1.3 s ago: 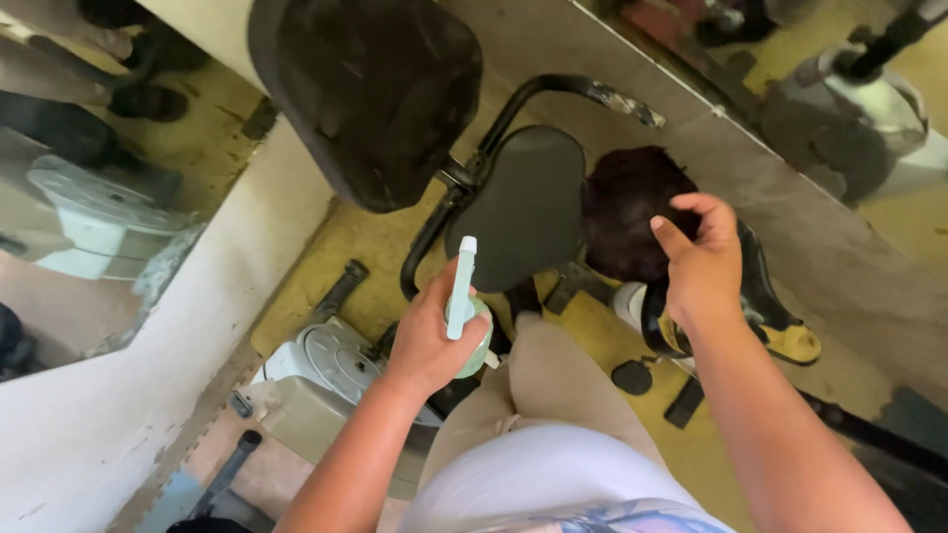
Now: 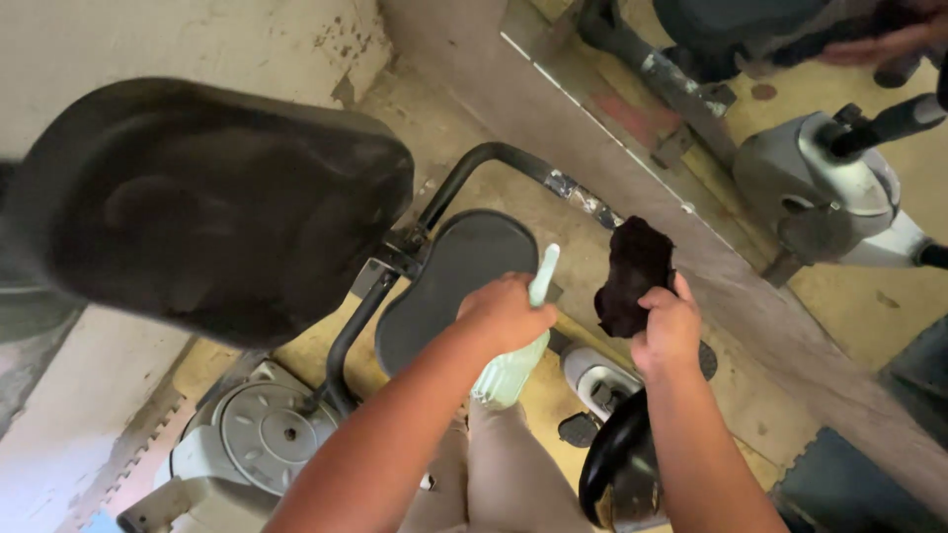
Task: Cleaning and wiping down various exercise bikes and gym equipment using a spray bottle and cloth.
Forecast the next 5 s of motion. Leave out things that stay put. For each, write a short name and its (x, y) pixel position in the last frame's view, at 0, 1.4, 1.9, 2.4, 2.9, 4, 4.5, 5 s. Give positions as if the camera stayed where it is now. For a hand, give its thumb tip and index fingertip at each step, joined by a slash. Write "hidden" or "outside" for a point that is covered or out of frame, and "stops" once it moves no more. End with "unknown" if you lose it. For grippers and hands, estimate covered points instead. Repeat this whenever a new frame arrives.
pale green spray bottle: (518, 343) (460, 267) (456, 266) (459, 265) (456, 267) (455, 262) stops
dark cleaning cloth: (634, 275) (525, 159) (544, 176) (512, 159) (580, 195) (497, 143) (470, 169) (431, 213)
left hand: (551, 308)/(533, 288) (475, 280)/(468, 249) (468, 278)/(462, 247) (471, 276)/(462, 248) (473, 281)/(463, 247) (463, 272)/(466, 245) stops
right hand: (643, 297)/(650, 265) (484, 168)/(469, 151) (551, 197)/(538, 162) (503, 173)/(498, 144) (578, 207)/(585, 175) (460, 167)/(471, 150) (463, 184)/(491, 163) (429, 211)/(429, 205)

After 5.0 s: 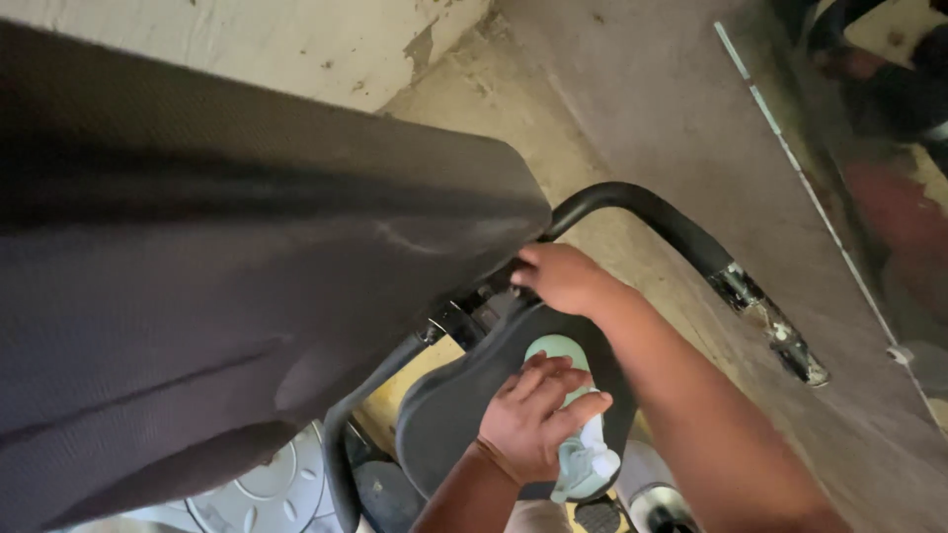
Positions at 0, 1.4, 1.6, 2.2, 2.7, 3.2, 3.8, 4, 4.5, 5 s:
pale green spray bottle: (575, 415) (573, 412) (572, 419) (580, 470) outside outside outside outside outside outside
dark cleaning cloth: (515, 277) (634, 197) (615, 196) (740, 343) outside outside outside outside outside outside
left hand: (586, 432)/(604, 398) (581, 429)/(598, 399) (588, 433)/(598, 401) (592, 465)/(609, 414) outside outside outside outside outside outside
right hand: (516, 277)/(512, 261) (631, 214)/(643, 172) (632, 219)/(624, 175) (741, 384)/(777, 346) outside outside outside outside outside outside

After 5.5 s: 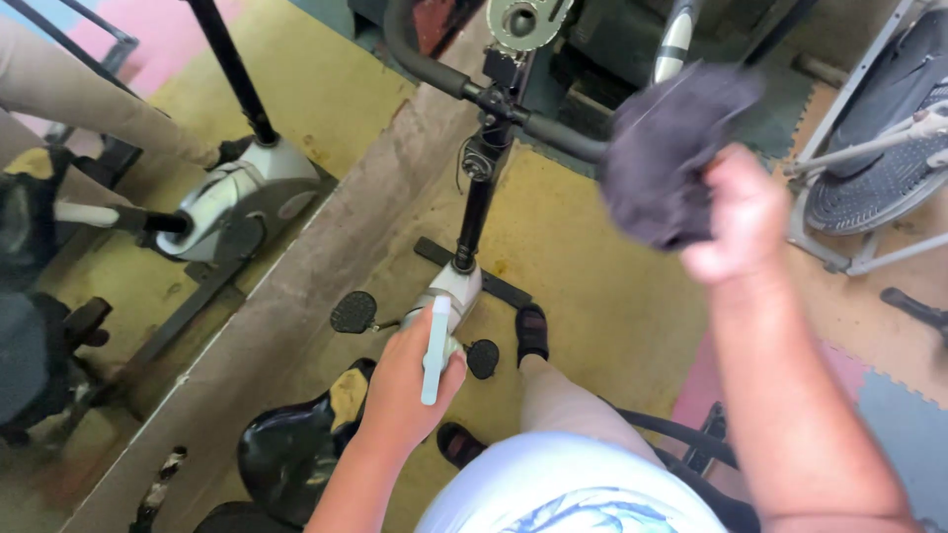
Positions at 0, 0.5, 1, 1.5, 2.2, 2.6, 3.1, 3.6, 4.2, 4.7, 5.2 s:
pale green spray bottle: (438, 352) (581, 261) (656, 231) (723, 209) (805, 107) (723, 38) (717, 12) outside outside outside outside
dark cleaning cloth: (670, 155) (746, 140) (842, 119) (844, 124) (874, 57) outside outside outside outside outside outside
left hand: (459, 359)/(441, 302) (586, 274)/(597, 205) (658, 246)/(680, 184) (732, 216)/(738, 164) (810, 113)/(803, 61) (735, 60)/(717, 12) (720, 9)/outside outside outside outside outside
right hand: (709, 154)/(682, 129) (799, 123)/(749, 112) (904, 107)/(849, 95) (897, 109)/(849, 98) (916, 36)/(891, 33) outside outside outside outside outside outside

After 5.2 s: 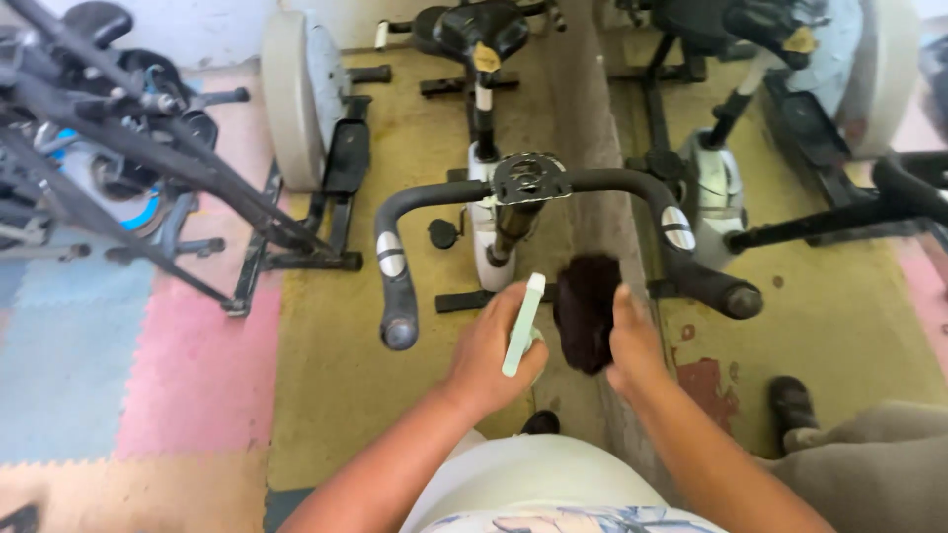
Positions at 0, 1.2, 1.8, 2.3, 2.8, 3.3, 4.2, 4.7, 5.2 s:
pale green spray bottle: (524, 329) (486, 347) (491, 344) (429, 376) (375, 347) (366, 342) (385, 331) (378, 339) (386, 330)
dark cleaning cloth: (587, 311) (492, 167) (509, 179) (511, 193) (428, 291) (441, 200) (453, 254) (441, 235) (464, 300)
left hand: (535, 343)/(528, 286) (503, 325)/(487, 298) (505, 344)/(494, 304) (445, 376)/(443, 335) (388, 345)/(380, 312) (377, 339)/(371, 304) (394, 334)/(394, 295) (389, 342)/(385, 307) (398, 333)/(390, 296)
right hand: (628, 292)/(611, 288) (493, 162)/(507, 158) (502, 192)/(510, 181) (522, 188)/(529, 190) (430, 293)/(417, 289) (434, 198)/(445, 193) (446, 262)/(449, 257) (442, 215)/(433, 199) (456, 268)/(441, 283)

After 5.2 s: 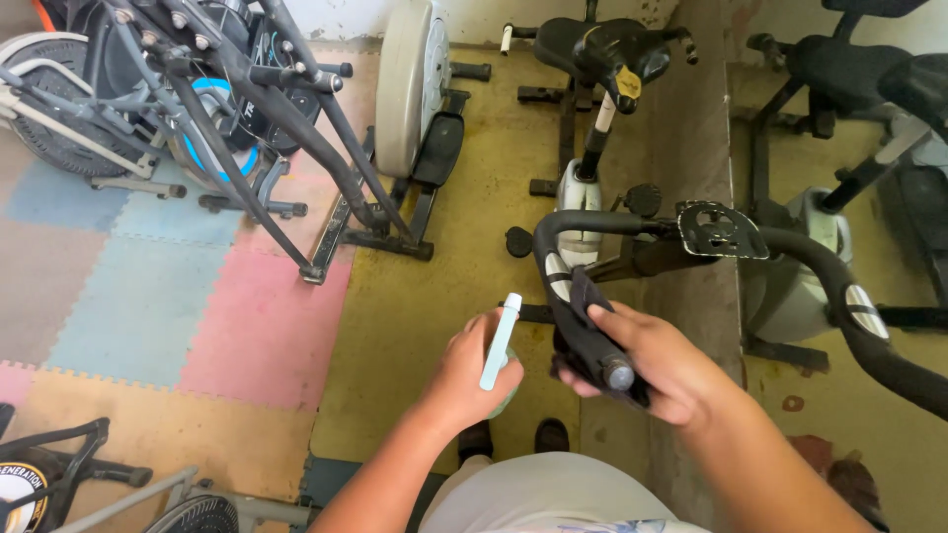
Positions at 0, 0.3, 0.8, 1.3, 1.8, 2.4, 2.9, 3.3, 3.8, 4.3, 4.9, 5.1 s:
pale green spray bottle: (501, 354) (493, 346) (477, 350) (480, 356) (496, 361) (508, 370) (492, 359) (482, 356) (488, 342) (490, 343) (508, 344) (520, 342)
dark cleaning cloth: (592, 343) (657, 274) (527, 303) (515, 245) (592, 328) (604, 265) (528, 247) (525, 248) (573, 286) (541, 223) (611, 229) (600, 274)
left hand: (513, 360)/(509, 320) (506, 351)/(500, 305) (490, 353)/(482, 308) (493, 364)/(489, 321) (503, 373)/(508, 323) (523, 367)/(512, 348) (508, 362)/(496, 334) (496, 356)/(486, 330) (501, 344)/(494, 316) (502, 345)/(498, 309) (520, 346)/(518, 311) (530, 346)/(529, 312)
right hand: (594, 309)/(567, 318) (664, 294)/(641, 237) (538, 296)/(521, 288) (522, 251)/(513, 236) (601, 290)/(571, 293) (625, 257)/(610, 243) (528, 247)/(521, 247) (519, 242)/(522, 241) (568, 273)/(559, 276) (539, 233)/(535, 224) (599, 256)/(603, 230) (587, 308)/(600, 269)

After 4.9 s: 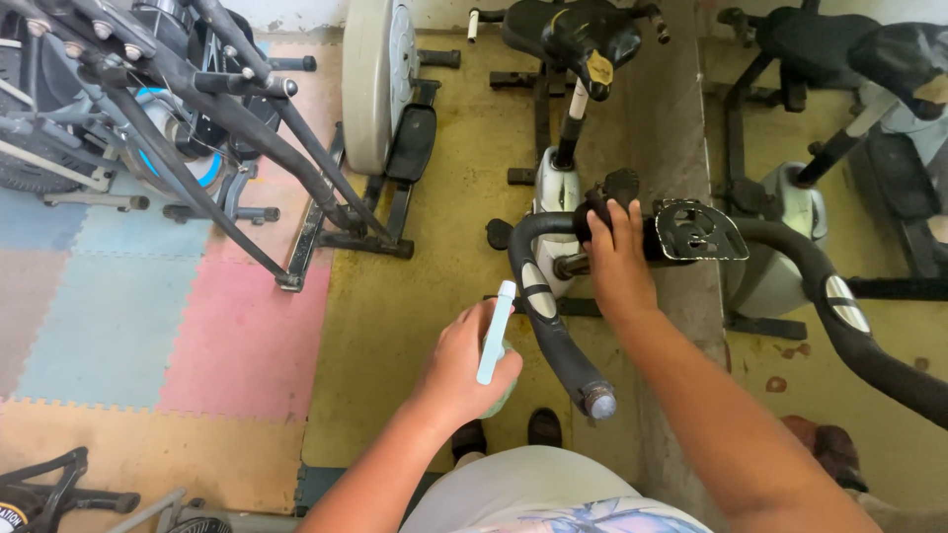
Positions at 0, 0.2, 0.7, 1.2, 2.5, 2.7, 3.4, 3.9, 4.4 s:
pale green spray bottle: (496, 349) (509, 347) (511, 355) (507, 359) (487, 367) (484, 373) (531, 388) (539, 407) (543, 403)
dark cleaning cloth: (601, 215) (590, 263) (592, 273) (594, 256) (533, 296) (518, 248) (666, 264) (648, 236) (648, 235)
left hand: (509, 352)/(506, 313) (520, 351)/(518, 314) (523, 358)/(521, 320) (521, 362)/(517, 319) (502, 367)/(492, 318) (500, 374)/(490, 322) (547, 394)/(540, 343) (554, 410)/(552, 360) (559, 406)/(548, 366)
right hand: (590, 245)/(593, 216) (577, 299)/(591, 258) (614, 261)/(586, 261) (642, 231)/(621, 220) (559, 232)/(517, 256) (554, 199)/(531, 218) (702, 257)/(675, 239) (708, 228)/(668, 216) (694, 225)/(654, 209)

